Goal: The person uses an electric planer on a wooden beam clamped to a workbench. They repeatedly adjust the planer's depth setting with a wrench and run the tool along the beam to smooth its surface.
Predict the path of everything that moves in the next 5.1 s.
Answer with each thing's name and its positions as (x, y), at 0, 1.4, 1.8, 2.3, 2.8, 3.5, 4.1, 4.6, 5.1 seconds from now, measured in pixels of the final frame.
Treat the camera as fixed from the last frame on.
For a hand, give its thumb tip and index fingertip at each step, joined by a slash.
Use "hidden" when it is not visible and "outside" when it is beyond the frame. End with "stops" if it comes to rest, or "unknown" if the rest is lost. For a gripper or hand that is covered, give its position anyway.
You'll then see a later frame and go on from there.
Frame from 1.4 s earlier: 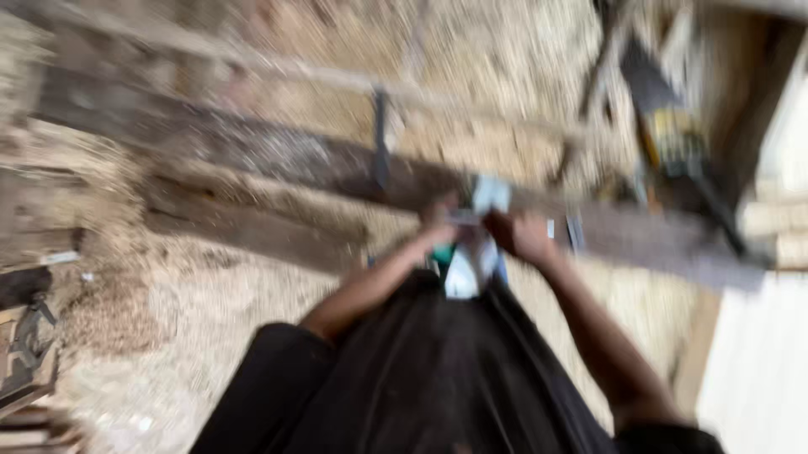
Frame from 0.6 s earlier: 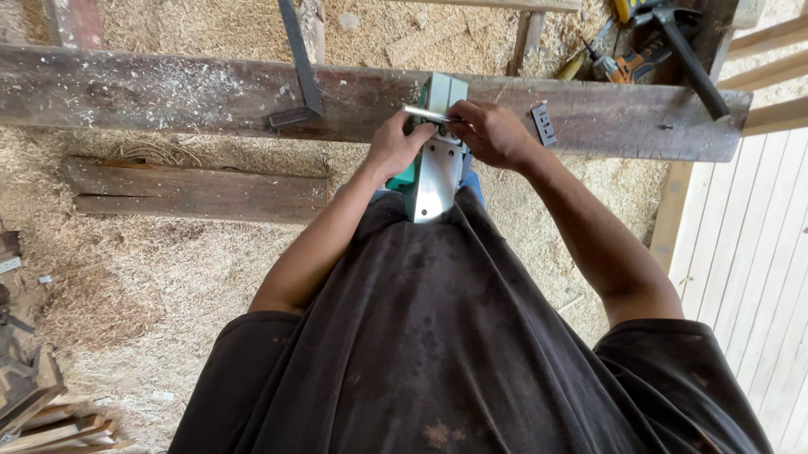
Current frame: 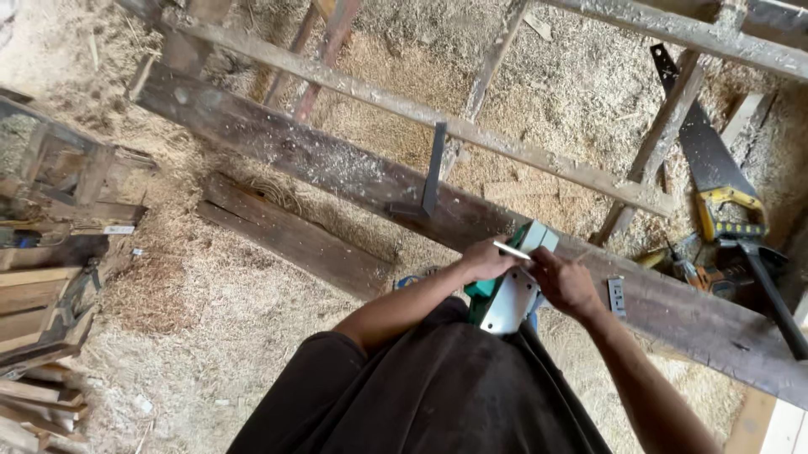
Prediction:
green and silver electric planer: (515, 282) (501, 274) (496, 272) (503, 268) (501, 269) (494, 263) (488, 267) (496, 267) (498, 271)
steel T-handle socket wrench: (525, 257) (519, 248) (522, 236) (674, 292) (664, 303) stops
slotted metal planer blade: (616, 296) (616, 296) (616, 296) (616, 296) (616, 296) (616, 296) (616, 296) (607, 280) (530, 289)
left hand: (528, 263)/(518, 252) (517, 251)/(502, 235) (511, 244)/(507, 231) (505, 244)/(510, 226) (505, 238)/(499, 233) (499, 241)/(494, 227) (489, 244)/(489, 231) (475, 230)/(471, 212) (514, 284)/(525, 269)
right hand: (528, 264)/(528, 259) (517, 245)/(527, 250) (518, 236)/(530, 240) (662, 298)/(673, 287) (585, 283)/(597, 275) (531, 255)/(527, 250) (569, 288)/(574, 285) (594, 291)/(610, 298) (551, 295)/(546, 295)

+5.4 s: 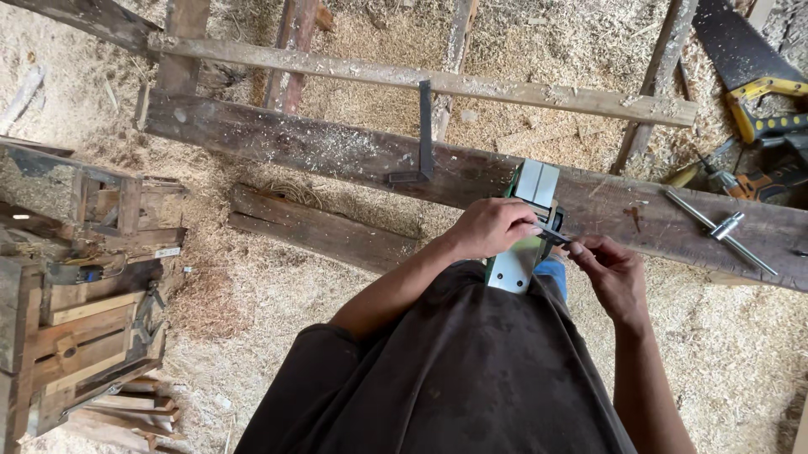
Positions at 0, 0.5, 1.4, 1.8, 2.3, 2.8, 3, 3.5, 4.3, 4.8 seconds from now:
slotted metal planer blade: (552, 235) (547, 217) (532, 215) (531, 215) (528, 208) (527, 212) (529, 207) (530, 208) (531, 209) (535, 216)
left hand: (538, 232)/(531, 226) (500, 208)/(500, 204) (516, 212)/(515, 206) (514, 210)/(510, 208) (513, 203)/(508, 202) (512, 205)/(507, 203) (512, 207)/(511, 200) (515, 202)/(511, 198) (516, 201)/(509, 203) (521, 207)/(513, 206)
right hand: (577, 246)/(570, 246) (576, 226)/(576, 231) (553, 219)/(552, 219) (550, 222)/(549, 222) (549, 216)/(552, 214) (549, 218)/(551, 217) (550, 217)/(554, 216) (548, 215)/(551, 212) (549, 213)/(553, 211) (550, 222)/(552, 222)

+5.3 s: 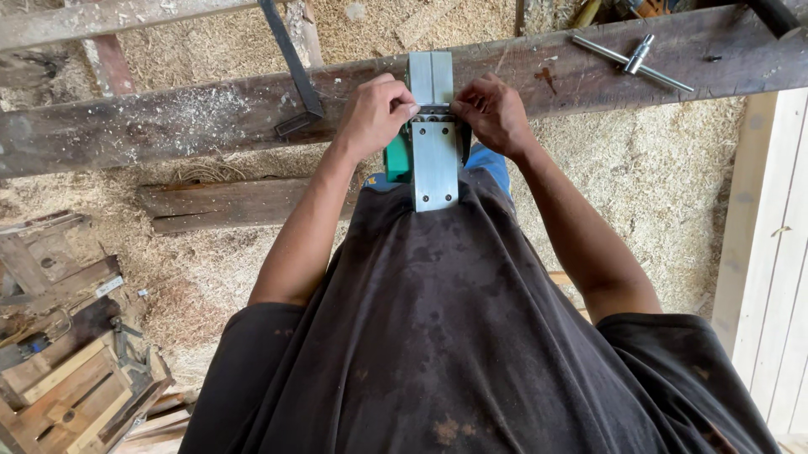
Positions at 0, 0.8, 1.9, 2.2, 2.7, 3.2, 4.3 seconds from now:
slotted metal planer blade: (434, 110) (514, 83) (518, 79) (518, 79) (518, 79) (512, 82) (456, 104)
left hand: (415, 108)/(407, 109) (416, 101)/(407, 100) (414, 101)/(418, 97) (420, 103)/(424, 94) (423, 114)/(422, 111) (421, 108)/(418, 103) (413, 117)/(410, 117)
right hand: (455, 110)/(461, 111) (535, 81)/(538, 83) (446, 105)/(455, 101) (448, 103)/(453, 97) (461, 113)/(463, 108) (524, 100)/(535, 88) (479, 101)/(477, 110)

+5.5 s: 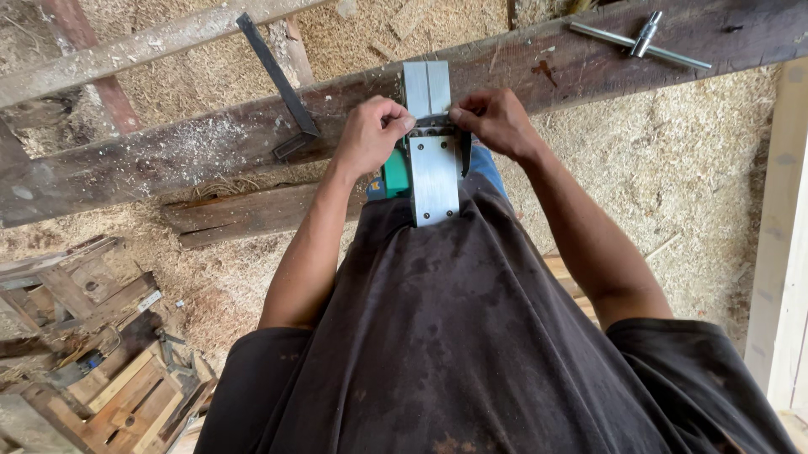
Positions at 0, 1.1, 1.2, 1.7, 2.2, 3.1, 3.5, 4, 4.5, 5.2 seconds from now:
left hand: (411, 122)/(407, 122) (404, 137)/(400, 130) (404, 136)/(398, 132) (402, 131)/(399, 129) (402, 131)/(398, 131) (412, 128)/(408, 124) (412, 124)/(405, 122) stops
right hand: (453, 116)/(454, 118) (456, 98)/(464, 101) (455, 100)/(464, 100) (458, 100)/(464, 98) (453, 105)/(461, 110) (449, 129)/(456, 126) stops

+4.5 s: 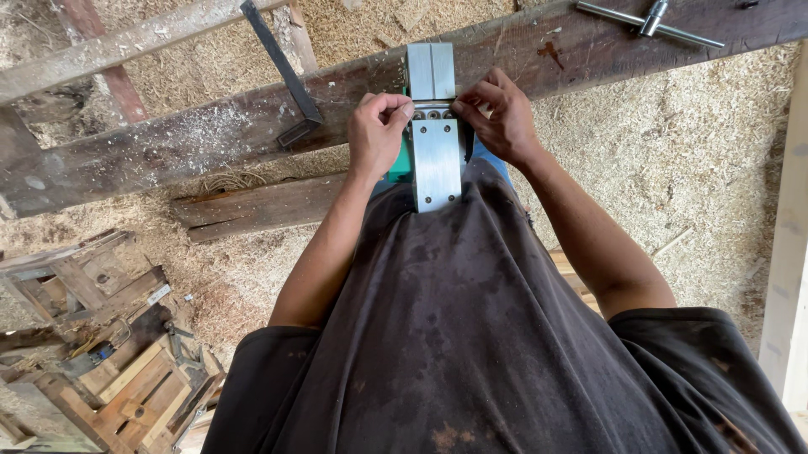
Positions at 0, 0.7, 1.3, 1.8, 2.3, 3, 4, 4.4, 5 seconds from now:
left hand: (410, 106)/(407, 102) (409, 106)/(407, 102) (409, 106)/(407, 103) (409, 105)/(407, 102) (409, 101)/(400, 94) (434, 105)/(406, 69) (435, 91)/(405, 57) (435, 90)/(397, 55) (428, 91)/(389, 54)
right hand: (455, 109)/(465, 107) (454, 110)/(463, 108) (453, 110)/(462, 109) (453, 108)/(462, 107) (446, 108)/(440, 103) (462, 122)/(451, 107) (456, 99)/(461, 94) (451, 96)/(461, 92) (446, 92)/(454, 88)

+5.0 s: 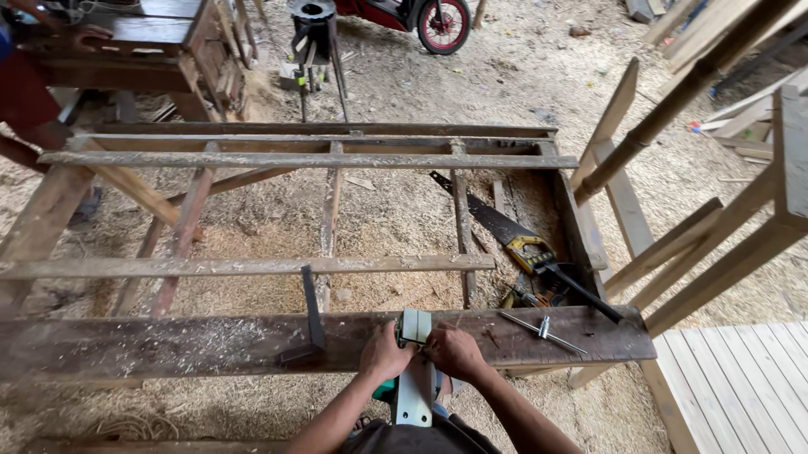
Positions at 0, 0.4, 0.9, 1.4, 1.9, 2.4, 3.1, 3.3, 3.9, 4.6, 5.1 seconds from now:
left hand: (414, 346)/(392, 321) (398, 347)/(397, 340) (395, 344)/(402, 344) (394, 341)/(398, 344) (395, 342)/(399, 345) (394, 340)/(399, 342) (400, 340)/(405, 340) (405, 348)/(408, 342) (402, 343)/(404, 339) (412, 338)/(411, 339) (394, 343)/(395, 341)
right hand: (426, 349)/(431, 348) (424, 350)/(430, 351) (426, 351)/(431, 351) (426, 351)/(429, 352) (480, 444)/(463, 453) outside (477, 405)/(476, 421) (435, 349)/(437, 349) (427, 350)/(430, 350) (423, 348)/(430, 349) (410, 345)/(414, 345)

